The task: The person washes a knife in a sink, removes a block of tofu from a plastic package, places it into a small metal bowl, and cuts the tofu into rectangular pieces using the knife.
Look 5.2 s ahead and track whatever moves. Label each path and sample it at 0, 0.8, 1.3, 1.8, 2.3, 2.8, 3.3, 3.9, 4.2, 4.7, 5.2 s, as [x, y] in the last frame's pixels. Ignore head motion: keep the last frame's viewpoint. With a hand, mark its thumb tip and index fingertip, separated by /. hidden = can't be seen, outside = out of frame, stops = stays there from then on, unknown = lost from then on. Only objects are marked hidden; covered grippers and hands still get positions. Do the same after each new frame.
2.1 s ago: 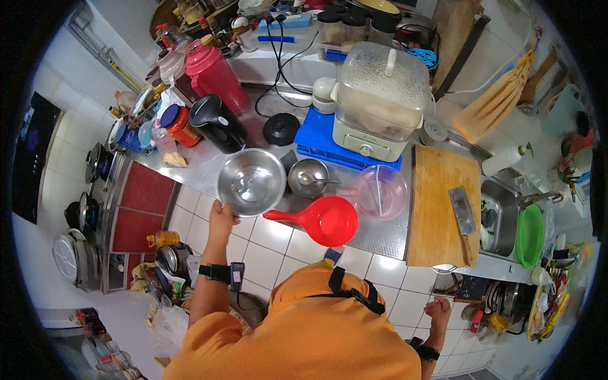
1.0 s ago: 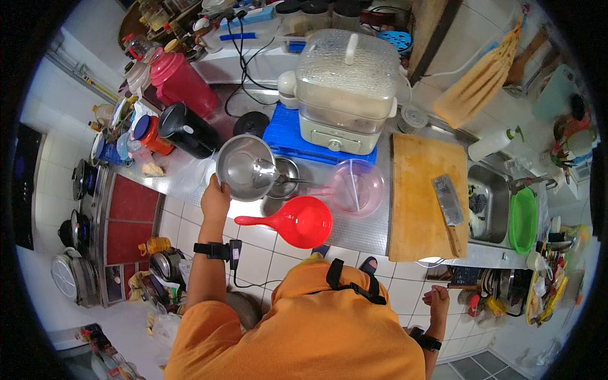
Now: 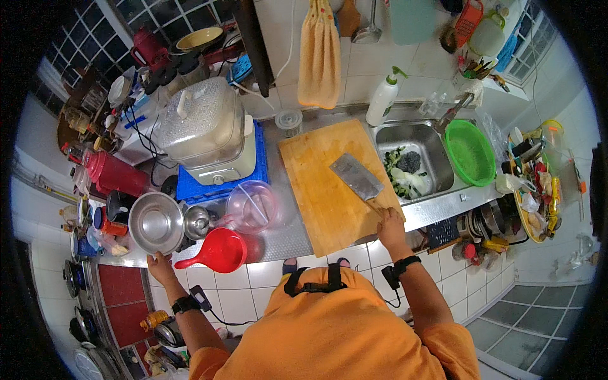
stainless steel bowl: [157, 223] [250, 229] [269, 214] [248, 211] [234, 214] stops
cleaver with wooden handle: [362, 182] [388, 186] [421, 200] [412, 182] [416, 147] [429, 137] [427, 131] [430, 140] [428, 140] [443, 136] [427, 138]
left hand: [157, 251]/[154, 247] [240, 262]/[243, 263] [257, 243]/[260, 242] [238, 245]/[244, 248] [413, 160]/[408, 162] [420, 134]/[422, 138] [421, 131]/[423, 134] [424, 144]/[423, 147] [423, 146]/[421, 149] [420, 155]/[419, 163] [416, 149]/[424, 151]
right hand: [381, 225]/[382, 210] [398, 226]/[403, 220] [427, 242]/[432, 240] [418, 232]/[423, 229] [428, 188]/[426, 185] [440, 140]/[431, 128] [454, 143]/[443, 127] [452, 155]/[441, 140] [453, 149]/[448, 142] [440, 149]/[438, 154] [438, 155]/[438, 166]

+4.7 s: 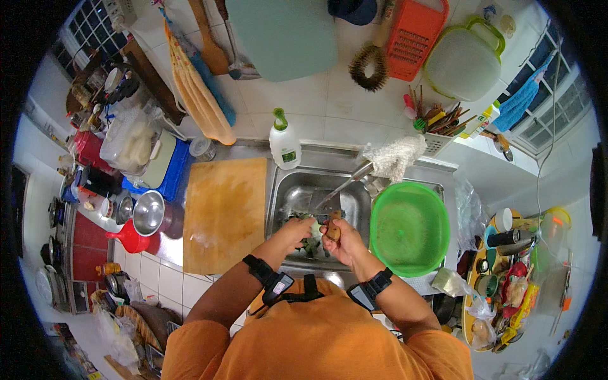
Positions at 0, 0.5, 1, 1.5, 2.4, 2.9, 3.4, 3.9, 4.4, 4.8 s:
cleaver with wooden handle: [333, 207] [312, 204] [313, 205] [326, 209] [403, 243] stops
large wooden cutting board: [224, 215] [224, 215] [224, 215] [224, 215] [224, 215] [224, 215] [204, 226] [209, 152] [219, 133] [217, 124]
left hand: [313, 219]/[313, 226] [314, 209]/[327, 214] [307, 213]/[314, 223] [324, 212]/[329, 217] [239, 259]/[246, 262] [226, 281]/[228, 284] [152, 262]/[161, 266] [151, 105]/[161, 102] [177, 73]/[189, 71] [185, 183]/[199, 175]
right hand: [334, 221]/[327, 226] [320, 229]/[312, 242] [344, 222]/[332, 204] [344, 223]/[345, 214] [414, 265]/[416, 258] [403, 261]/[409, 257] [259, 249]/[246, 219] [242, 173]/[256, 166] [256, 137]/[269, 133] [280, 160]/[282, 142]

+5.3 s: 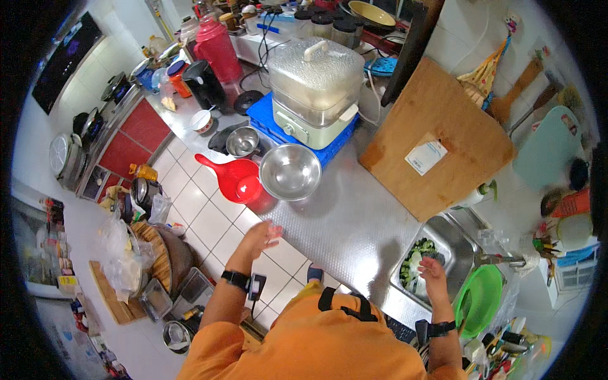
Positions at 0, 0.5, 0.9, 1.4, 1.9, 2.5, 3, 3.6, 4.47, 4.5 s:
stainless steel bowl: [290, 172] [284, 167] [341, 211] [353, 225] stops
clear plastic bag: [475, 352] [475, 352] [475, 352] [475, 352] [468, 342] [472, 345] [397, 291] [396, 291] [394, 281] [395, 281]
block of tofu: [473, 349] [473, 349] [473, 349] [473, 349] [469, 342] [472, 348] [395, 293] [395, 297] [392, 281] [393, 281]
left hand: [270, 220]/[275, 222] [268, 193]/[264, 190] [305, 215]/[301, 225] [327, 247]/[318, 248] [375, 287]/[370, 278] [388, 293]/[391, 285] [395, 292]/[400, 285] [394, 284]/[398, 280] [400, 255]/[396, 255] [402, 254]/[398, 253]
right hand: [423, 269]/[423, 261] [409, 307]/[411, 300] [407, 339]/[409, 335] [405, 362]/[422, 360] [473, 353]/[472, 354] [480, 346]/[479, 344] [400, 295]/[400, 293] [395, 293]/[395, 289] [416, 302]/[411, 302] [414, 304]/[408, 304]

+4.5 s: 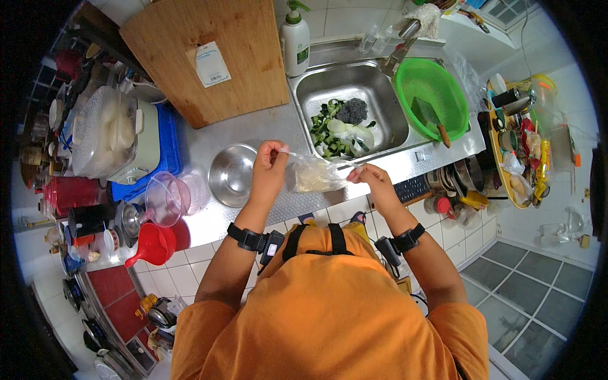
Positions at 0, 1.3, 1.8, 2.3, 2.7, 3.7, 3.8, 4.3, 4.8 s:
clear plastic bag: [315, 174] [377, 174] [353, 145] [346, 144] [346, 161] [329, 182] [332, 176] [282, 166] [256, 168]
block of tofu: [311, 178] hidden [363, 149] [367, 149] [374, 154] [321, 191] [321, 186] [259, 170] [236, 170]
left hand: [289, 150]/[286, 152] [416, 123]/[417, 125] [365, 139]/[322, 112] [339, 172]/[326, 160] [316, 178]/[321, 161] [294, 173]/[297, 150] [298, 188]/[294, 158] [281, 209]/[287, 195] [263, 200]/[272, 195]
right hand: [358, 171]/[353, 177] [366, 123]/[334, 138] [378, 133]/[355, 136] [386, 129]/[361, 131] [391, 135]/[360, 139] [336, 160]/[312, 165] [340, 154]/[312, 158] [270, 152]/[260, 154] [244, 178]/[247, 157]

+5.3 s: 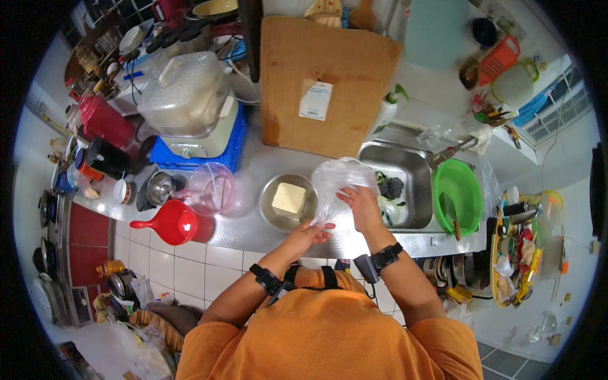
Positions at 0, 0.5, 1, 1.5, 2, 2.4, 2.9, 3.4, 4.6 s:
clear plastic bag: [340, 184] [386, 209] stops
left hand: [321, 227]/[327, 220] [328, 221]/[333, 217] [257, 256]/[260, 249] [265, 267]/[263, 260] [255, 261]/[253, 254] [265, 251]/[263, 243] [332, 208]/[332, 203] [343, 227]/[346, 225] [260, 278]/[259, 270]
right hand: [357, 187]/[352, 174] [410, 205]/[405, 202] [452, 218]/[449, 217] [451, 219]/[449, 230] [456, 211]/[463, 210] [467, 190]/[481, 174] [448, 291]/[468, 288] [387, 325]/[407, 327] [492, 119]/[492, 114]

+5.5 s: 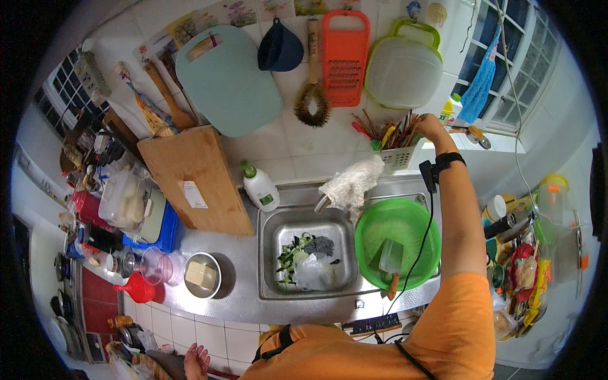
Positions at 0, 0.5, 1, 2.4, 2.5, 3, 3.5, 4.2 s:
small knife: hidden [420, 117] [456, 144] [213, 273] [213, 273] [214, 273] [225, 280] [226, 291]
left hand: [191, 350]/[194, 344] [189, 354]/[194, 349] [192, 321]/[196, 316] [209, 289]/[205, 274] [209, 289]/[206, 276] [210, 288]/[207, 276] [212, 287]/[208, 272] [213, 287]/[211, 268]
right hand: [409, 122]/[414, 126] [425, 110]/[429, 113] [464, 157]/[461, 154] [227, 297]/[225, 288] [226, 295]/[224, 287] [226, 292]/[225, 288] [229, 289]/[232, 285] [234, 304]/[241, 302]

